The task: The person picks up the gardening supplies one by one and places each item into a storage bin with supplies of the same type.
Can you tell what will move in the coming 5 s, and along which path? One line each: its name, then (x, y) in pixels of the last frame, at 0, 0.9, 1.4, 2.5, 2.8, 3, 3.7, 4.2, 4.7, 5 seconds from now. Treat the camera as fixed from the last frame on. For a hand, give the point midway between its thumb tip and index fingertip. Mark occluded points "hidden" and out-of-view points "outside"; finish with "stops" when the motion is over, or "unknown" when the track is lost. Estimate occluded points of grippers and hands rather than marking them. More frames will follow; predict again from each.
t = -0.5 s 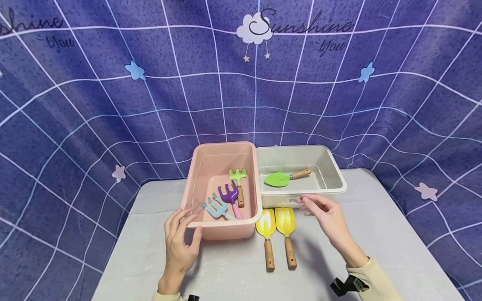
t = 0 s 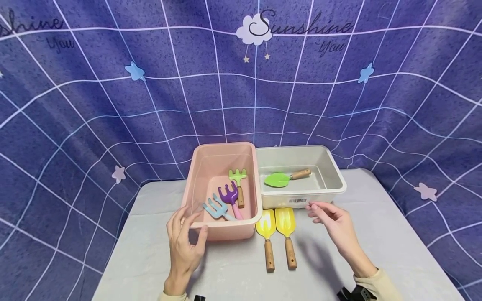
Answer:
left hand: (197, 220) (207, 217) (216, 217) (252, 217) (261, 215) (270, 217) (289, 219) (285, 207) (281, 202) (278, 198)
right hand: (305, 205) (309, 215) (311, 219) (311, 229) (310, 233) (310, 234) (309, 235) (303, 238) (298, 241) (294, 243)

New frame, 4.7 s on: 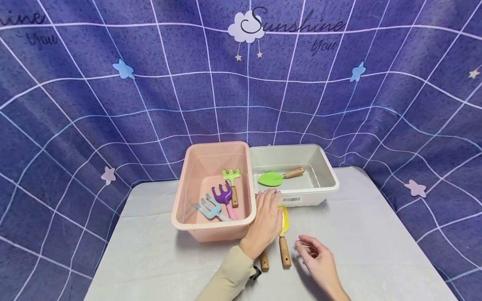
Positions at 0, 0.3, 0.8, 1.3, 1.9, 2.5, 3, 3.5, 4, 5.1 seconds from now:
yellow toy shovel with wooden handle: (282, 236) (282, 236) (282, 236) (282, 237) (288, 239) (295, 237) (299, 237) (305, 236) (314, 234) (320, 229)
right hand: (292, 240) (288, 241) (282, 246) (278, 249) (290, 248) (303, 240) (307, 239) (314, 238) (326, 237) (336, 234)

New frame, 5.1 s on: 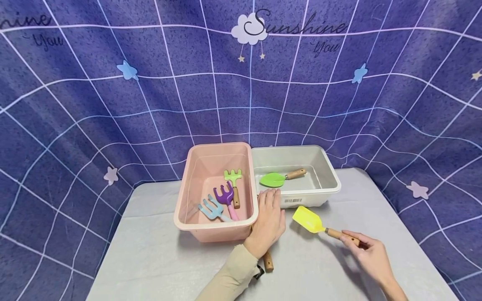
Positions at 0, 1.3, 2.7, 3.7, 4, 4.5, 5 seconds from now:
yellow toy shovel with wooden handle: (323, 229) (329, 224) (327, 213) (324, 203) (325, 201) (323, 197) (320, 192)
right hand: (338, 235) (346, 231) (345, 220) (342, 210) (342, 207) (340, 202) (337, 196)

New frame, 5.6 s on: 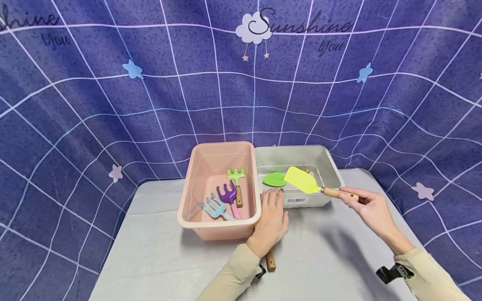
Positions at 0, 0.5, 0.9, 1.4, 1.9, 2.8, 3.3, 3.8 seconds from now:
yellow toy shovel with wooden handle: (319, 189) (317, 185) (316, 182) (316, 177) (312, 175) (306, 172) (302, 171) (302, 169)
right hand: (336, 193) (334, 188) (333, 185) (333, 179) (328, 175) (320, 172) (314, 169) (314, 167)

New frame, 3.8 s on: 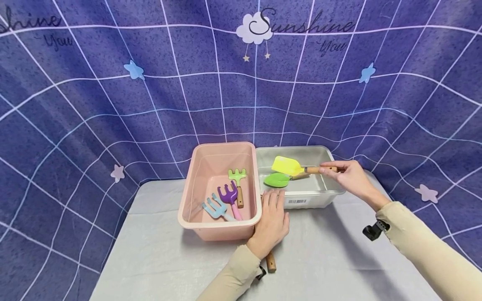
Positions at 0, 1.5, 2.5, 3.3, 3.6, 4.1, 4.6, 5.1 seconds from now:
yellow toy shovel with wooden handle: (303, 170) (295, 176) (290, 184) stops
right hand: (316, 168) (306, 173) (312, 169) (317, 170) (318, 171) (318, 175) (320, 180) (321, 184)

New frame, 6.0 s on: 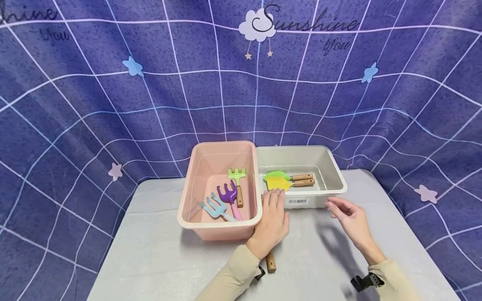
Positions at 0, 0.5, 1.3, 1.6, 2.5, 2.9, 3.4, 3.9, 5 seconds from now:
right hand: (323, 201) (320, 213) (313, 223) (306, 227) (291, 237) (286, 240) (280, 246) (273, 252) (272, 264)

